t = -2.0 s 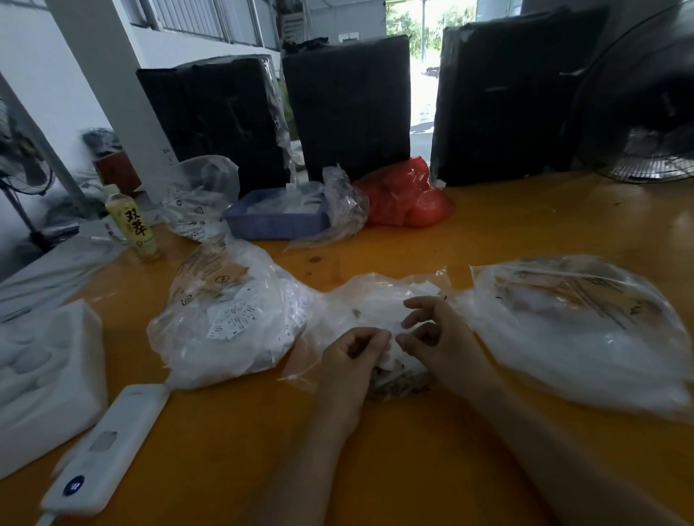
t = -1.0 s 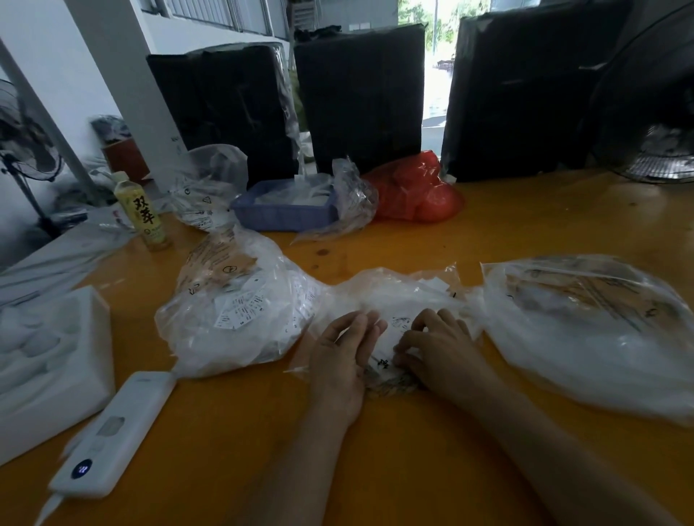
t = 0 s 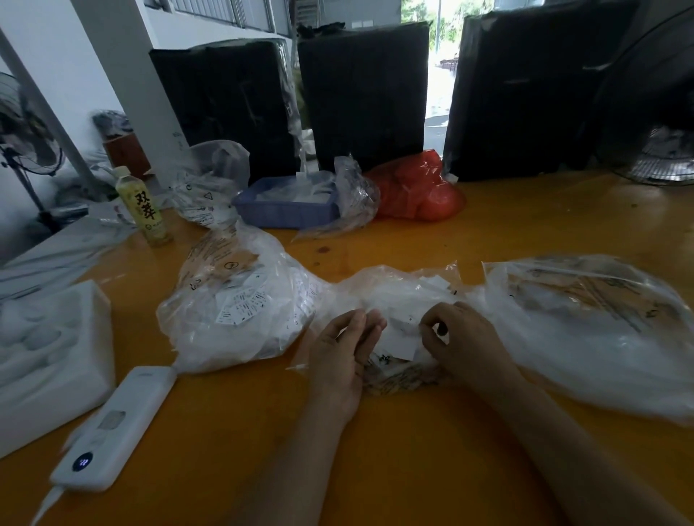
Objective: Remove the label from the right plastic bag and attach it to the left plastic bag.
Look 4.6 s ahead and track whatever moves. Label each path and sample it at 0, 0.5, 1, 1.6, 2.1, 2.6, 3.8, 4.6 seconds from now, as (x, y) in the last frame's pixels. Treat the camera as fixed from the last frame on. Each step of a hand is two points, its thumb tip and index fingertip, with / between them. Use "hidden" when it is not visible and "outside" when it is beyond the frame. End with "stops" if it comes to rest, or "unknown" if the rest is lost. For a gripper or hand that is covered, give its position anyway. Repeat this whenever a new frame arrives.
white printed label: (410, 322) (420, 322) (426, 310) (416, 314) (413, 317) (402, 333) hidden (243, 304)
small clear plastic sleeve: (380, 328) (381, 330) (387, 327) (387, 328) (390, 329) (397, 335) hidden hidden
left hand: (361, 316)/(367, 312) (366, 316)/(370, 313) (378, 324)/(376, 313) (387, 329)/(385, 318) (393, 327)/(391, 317) (392, 323)/(394, 314) (246, 288)/(245, 278) (375, 289)/(379, 281)
right hand: (422, 329)/(423, 329) (435, 314)/(440, 319) (435, 306)/(441, 291) (428, 313)/(427, 309) (428, 313)/(425, 307) (415, 321)/(418, 304) (537, 316)/(538, 311) (500, 270)/(499, 263)

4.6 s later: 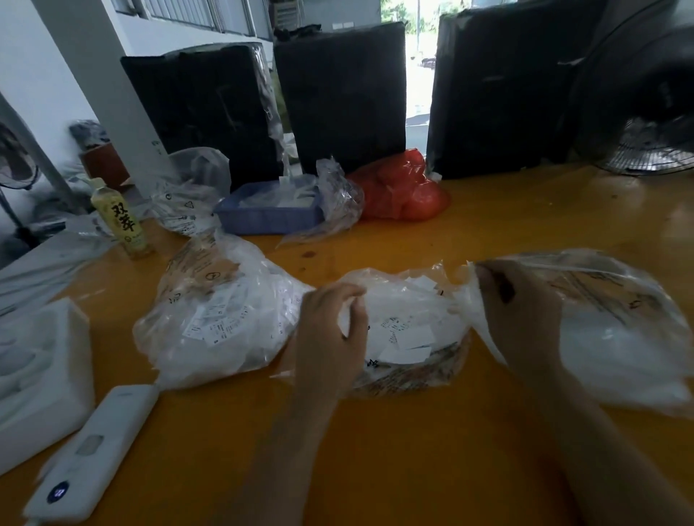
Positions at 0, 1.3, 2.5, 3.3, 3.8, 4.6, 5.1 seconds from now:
white printed label: hidden hidden (407, 321) (442, 307) (418, 307) (406, 320) (403, 332)
small clear plastic sleeve: (473, 284) (386, 329) (379, 333) (378, 333) (372, 328) (380, 329) (385, 330)
left hand: (358, 294)/(362, 286) (383, 327)/(383, 328) (368, 329)/(371, 325) (375, 326)/(378, 320) (381, 328)/(373, 317) (384, 335)/(377, 318) (388, 331)/(384, 322)
right hand: (483, 268)/(482, 261) (393, 329)/(394, 321) (418, 307)/(415, 310) (428, 302)/(431, 304) (421, 309)/(417, 298) (419, 314)/(411, 306) (413, 323)/(401, 316)

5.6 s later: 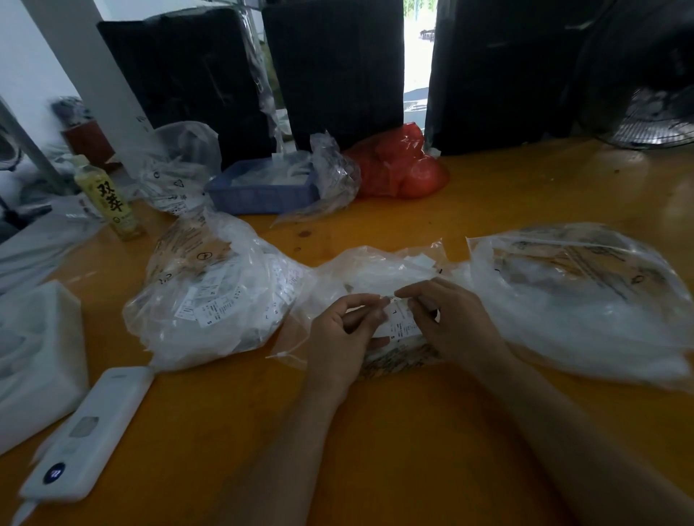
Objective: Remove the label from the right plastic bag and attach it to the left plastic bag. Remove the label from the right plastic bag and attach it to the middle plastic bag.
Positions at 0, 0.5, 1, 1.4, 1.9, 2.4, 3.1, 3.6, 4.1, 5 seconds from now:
white printed label: (400, 310) (408, 301) (398, 311) (395, 312) (375, 315) (388, 299) (380, 306) (206, 272) (206, 280) (205, 295)
small clear plastic sleeve: (382, 307) (382, 311) (384, 312) (382, 310) (375, 315) (386, 302) (380, 306) (206, 272) hidden hidden
left hand: (382, 306)/(379, 298) (378, 302)/(382, 295) (385, 307)/(382, 296) (382, 303)/(376, 294) (376, 302)/(370, 294) (379, 310)/(371, 294) (377, 308)/(367, 293) (202, 274)/(189, 261) (212, 276)/(207, 265) (394, 298)/(392, 290)
right hand: (412, 301)/(399, 289) (407, 291)/(416, 279) (406, 301)/(412, 295) (395, 304)/(396, 302) (391, 306)/(390, 301) (409, 294)/(411, 287) (402, 296)/(400, 300) (526, 254)/(524, 253) (549, 295)/(543, 305) (404, 298)/(406, 279)

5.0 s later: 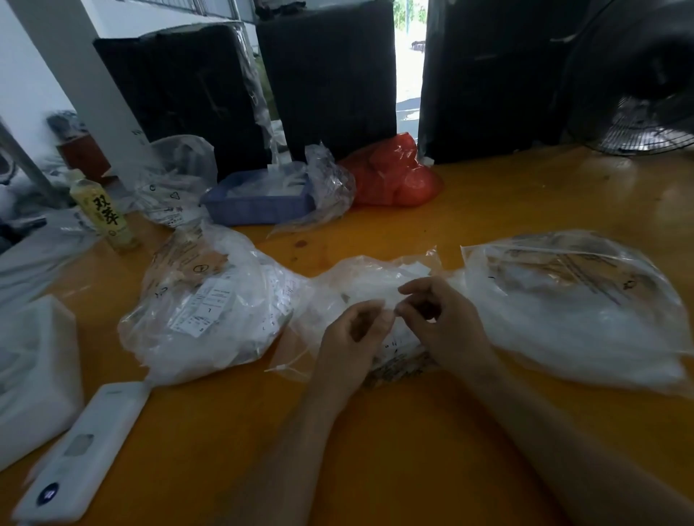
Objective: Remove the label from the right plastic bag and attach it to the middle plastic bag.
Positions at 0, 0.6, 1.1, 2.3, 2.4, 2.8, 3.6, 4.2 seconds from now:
white printed label: hidden hidden hidden (410, 287) (410, 291) (402, 297) (390, 315) (399, 303)
small clear plastic sleeve: (393, 309) (385, 319) (385, 313) (360, 315) stops
left hand: (390, 308)/(388, 299) (374, 308)/(377, 307) (375, 309)/(374, 306) (361, 312)/(356, 306) stops
right hand: (400, 307)/(402, 289) (393, 311)/(394, 314) (398, 302)/(397, 297) (425, 284)/(426, 288) (425, 284)/(425, 286) (411, 293)/(410, 287) (404, 310)/(401, 304) (411, 298)/(410, 294)

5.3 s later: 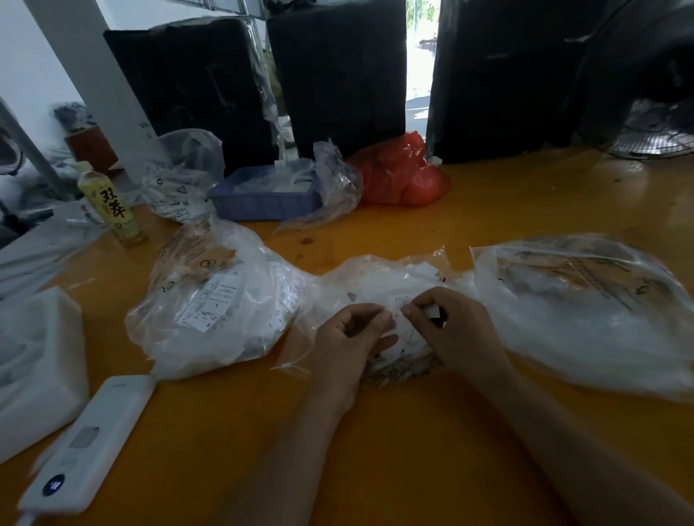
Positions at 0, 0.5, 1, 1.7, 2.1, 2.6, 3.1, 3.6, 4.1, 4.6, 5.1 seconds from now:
white printed label: (403, 311) (407, 320) (422, 293) (407, 314) (405, 316) (405, 314) (406, 310) (407, 306) (404, 313) (399, 320) (404, 320)
small clear plastic sleeve: (386, 321) (388, 324) (371, 315) (376, 317) (379, 317) (379, 318) (373, 315) (374, 312) (370, 313) stops
left hand: (388, 310)/(385, 308) (389, 322)/(389, 313) (374, 311)/(370, 301) (377, 311)/(369, 303) (381, 316)/(374, 307) (390, 316)/(381, 306) (383, 313)/(379, 304) (385, 307)/(377, 301) (380, 309)/(375, 299) (379, 315)/(373, 302) (380, 318)/(372, 302)
right hand: (406, 307)/(411, 310) (397, 320)/(399, 319) (423, 292)/(424, 287) (413, 309)/(412, 303) (411, 309)/(410, 304) (412, 307)/(413, 302) (416, 306)/(417, 301) (413, 307)/(424, 298) (409, 308)/(415, 306) (406, 319)/(411, 317) (407, 314)/(405, 315)

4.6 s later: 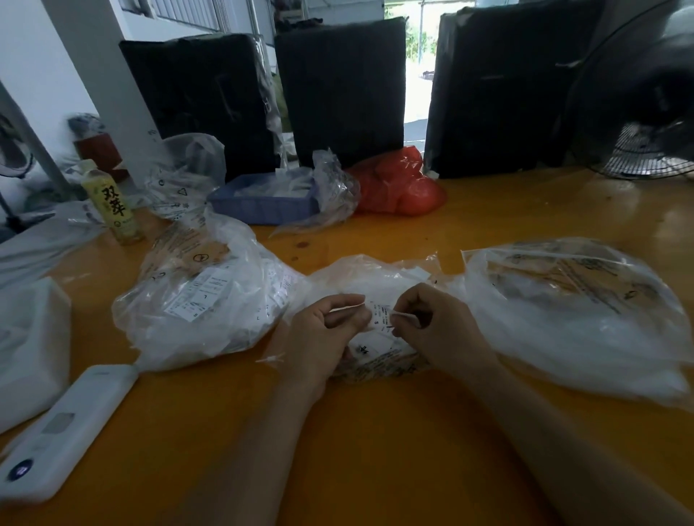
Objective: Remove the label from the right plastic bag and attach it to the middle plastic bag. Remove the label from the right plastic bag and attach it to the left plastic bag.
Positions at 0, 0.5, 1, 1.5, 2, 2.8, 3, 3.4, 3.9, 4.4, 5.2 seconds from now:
white printed label: (387, 316) (393, 316) (398, 314) hidden hidden (391, 297) (393, 296) (389, 309) (384, 316) (379, 318) (381, 310)
small clear plastic sleeve: (356, 309) (356, 307) (362, 308) (379, 316) (377, 315) (363, 311) (365, 310) (369, 312) (378, 317) (379, 318) (381, 310)
right hand: (394, 316)/(399, 313) (395, 310)/(393, 310) (418, 294)/(404, 294) (385, 309)/(386, 319) (390, 302)/(389, 311) (398, 298)/(398, 289) (400, 296)/(401, 287) (398, 303)/(394, 297) (395, 296)/(401, 282) (383, 307)/(387, 299) (396, 294)/(403, 285)

